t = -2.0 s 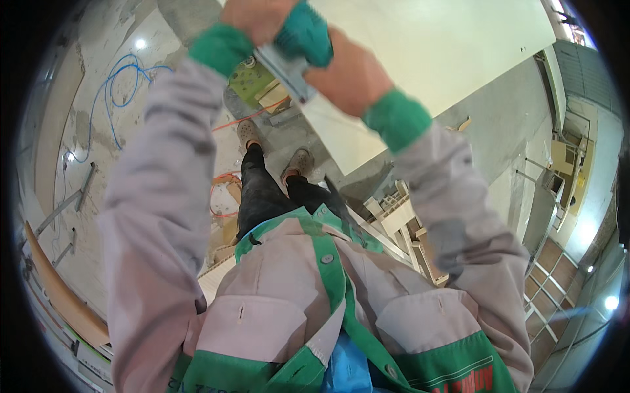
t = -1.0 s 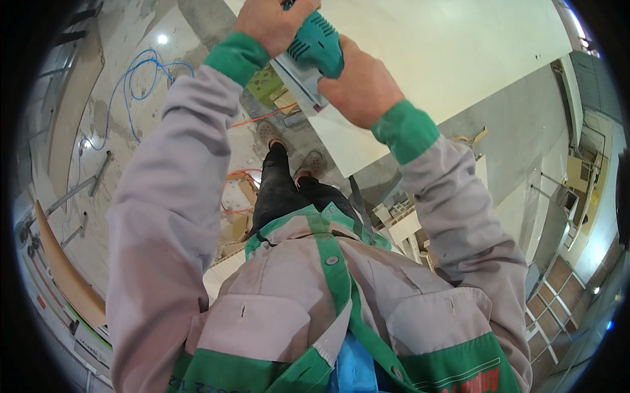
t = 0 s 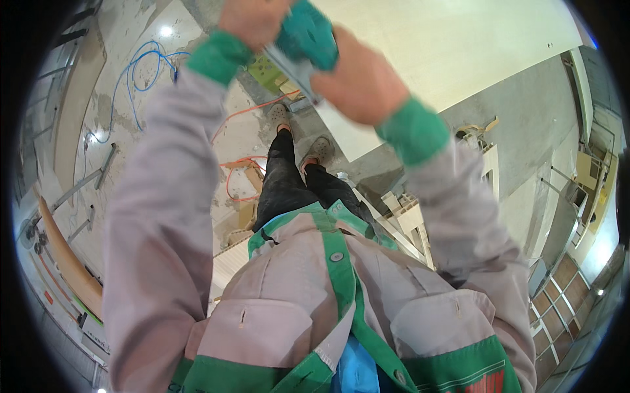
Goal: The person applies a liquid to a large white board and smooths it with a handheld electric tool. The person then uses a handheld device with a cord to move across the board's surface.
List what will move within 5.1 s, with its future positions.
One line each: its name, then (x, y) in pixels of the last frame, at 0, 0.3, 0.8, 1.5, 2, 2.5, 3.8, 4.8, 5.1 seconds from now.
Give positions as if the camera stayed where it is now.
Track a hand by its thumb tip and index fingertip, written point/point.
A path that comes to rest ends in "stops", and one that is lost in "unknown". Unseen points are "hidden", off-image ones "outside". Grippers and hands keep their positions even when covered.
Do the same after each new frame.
teal electric sander: (301, 44) (363, 169) (279, 27) (336, 119) (300, 116) (469, 194) (436, 204) stops
white plastic glue bottle with nozzle: hidden hidden hidden hidden hidden hidden (330, 202) (345, 197) (346, 202)
left hand: outside/(294, 3) (393, 166)/(389, 161) outside (325, 65)/(337, 64) outside outside (337, 207)/(331, 192) (355, 195)/(339, 188) (356, 201)/(340, 195)
right hand: (318, 73)/(332, 39) (381, 221)/(400, 167) (280, 41)/(306, 16) (319, 142)/(346, 59) (319, 167)/(320, 89) (466, 197)/(505, 193) (434, 211)/(471, 200) stops

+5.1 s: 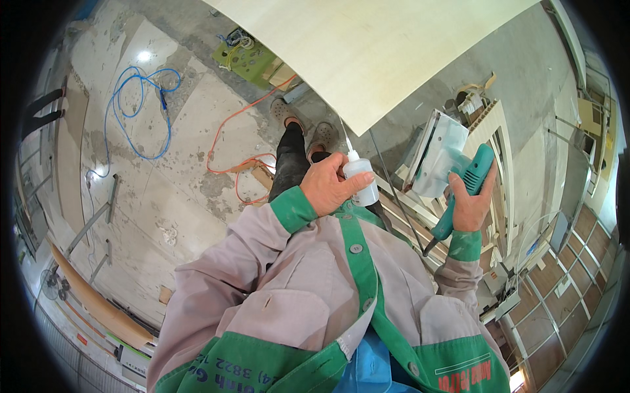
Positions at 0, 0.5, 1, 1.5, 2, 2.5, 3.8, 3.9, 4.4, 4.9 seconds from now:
teal electric sander: (457, 167) (456, 164) (455, 163) (456, 162) (459, 160) (460, 158) (446, 164) (434, 160) (252, 40) (235, 4)
white plastic glue bottle with nozzle: (360, 180) (350, 159) (352, 160) (353, 160) (343, 139) (346, 145) (248, 121) (232, 122) (184, 113) (163, 108)
left hand: (370, 176)/(352, 174) (359, 153)/(340, 152) (362, 152)/(346, 153) (361, 151)/(347, 156) (352, 130)/(335, 136) (355, 136)/(340, 141) (253, 123)/(252, 113) (227, 122)/(230, 112) (165, 125)/(168, 111) (140, 121)/(146, 108)
right hand: (454, 175)/(491, 157) (453, 173)/(491, 152) (452, 173)/(489, 152) (453, 171)/(491, 151) (455, 170)/(494, 149) (457, 168)/(496, 148) (445, 194)/(495, 143) (436, 196)/(479, 137) (284, 64)/outside (250, 10)/outside

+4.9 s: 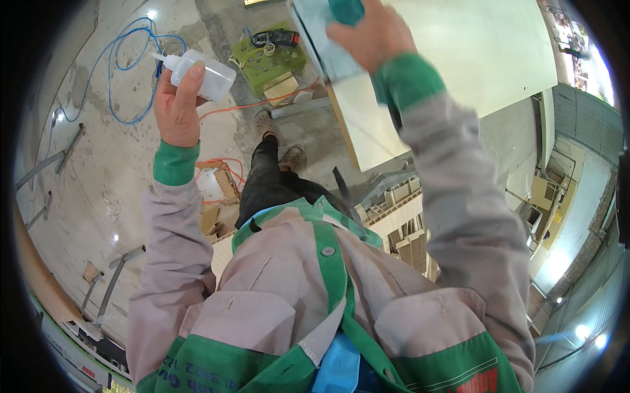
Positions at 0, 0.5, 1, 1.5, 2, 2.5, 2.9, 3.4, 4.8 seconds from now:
teal electric sander: (330, 29) (343, 52) (365, 136) (398, 150) (410, 117) (363, 98) (439, 124) (464, 111) (456, 133)
white plastic glue bottle with nozzle: (203, 76) (172, 143) hidden hidden hidden hidden outside outside hidden
left hand: (187, 75)/(191, 67) (163, 133)/(166, 129) outside outside (267, 71)/(251, 63) (421, 73)/(388, 64) (487, 111)/(464, 108) (450, 80)/(439, 74) (332, 118)/(333, 122)
right hand: (339, 42)/outside (348, 72)/(375, 13) (372, 163)/(403, 109) (398, 173)/(439, 136) (409, 141)/(444, 101) (360, 121)/(380, 85) (432, 125)/(453, 114) (481, 97)/(509, 92) (454, 134)/(487, 116)

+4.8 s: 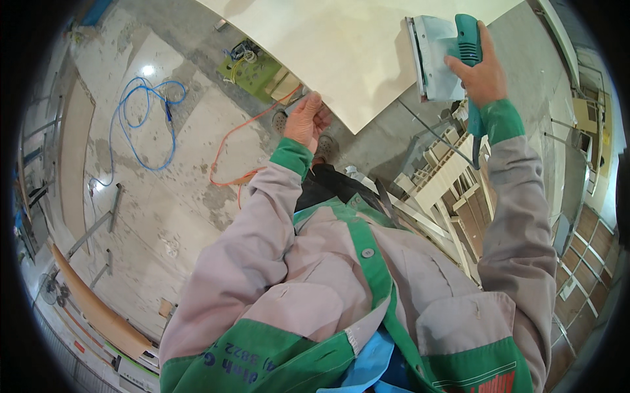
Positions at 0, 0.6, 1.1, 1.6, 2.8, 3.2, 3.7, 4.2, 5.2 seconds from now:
teal electric sander: (451, 57) (244, 70) (335, 141) (379, 32) (290, 77) (300, 81) (235, 27) (325, 122) (442, 36)
left hand: (313, 94)/(320, 98) (178, 87)/(202, 72) (207, 147)/(224, 137) (282, 96)/(294, 97) (233, 100)/(243, 100) (209, 137)/(218, 142) (202, 152)/(213, 151) (227, 124)/(240, 123) (329, 117)/(330, 108)
right hand: (448, 58)/(476, 25) (282, 76)/(226, 53) (343, 163)/(293, 167) (381, 43)/outside (316, 103)/(298, 33) (325, 104)/(304, 33) (227, 10)/outside (361, 147)/(298, 132) (444, 11)/outside

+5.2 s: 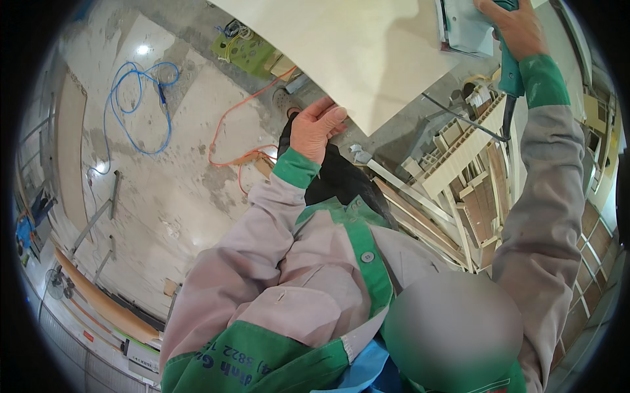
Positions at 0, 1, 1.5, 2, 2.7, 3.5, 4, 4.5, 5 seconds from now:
teal electric sander: (477, 28) (423, 26) (398, 106) (277, 121) (382, 144) (384, 34) hidden hidden outside
white plastic glue bottle with nozzle: hidden hidden hidden outside outside outside (192, 70) (232, 48) (223, 44)
left hand: (337, 108)/(338, 95) (365, 126)/(358, 139) (430, 102)/(377, 57) (236, 122)/(243, 104) (375, 179)/(365, 151) outside (203, 75)/(193, 69) (238, 58)/(238, 46) (139, 8)/(134, 8)
right hand: (485, 1)/outside (419, 23)/outside (391, 193)/(380, 173) (280, 171)/(294, 148) (387, 205)/(421, 161) (404, 80)/(440, 16) unknown

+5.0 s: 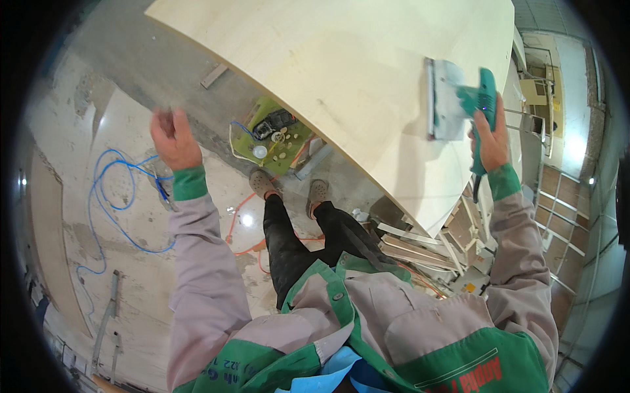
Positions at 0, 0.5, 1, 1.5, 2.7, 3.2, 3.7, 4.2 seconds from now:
teal electric sander: (465, 100) (420, 163) (451, 197) (289, 48) (417, 203) (305, 67) (352, 80) outside
left hand: (187, 112)/(168, 106) (445, 116)/(419, 119) (483, 190)/(471, 188) outside (461, 201)/(449, 198) outside (364, 10)/(342, 13) outside
right hand: (474, 110)/(491, 89) (405, 191)/(420, 131) (452, 236)/(451, 212) (318, 88)/(310, 50) (425, 243)/(426, 225) (343, 85)/(334, 59) (370, 110)/(353, 72) (274, 12)/outside

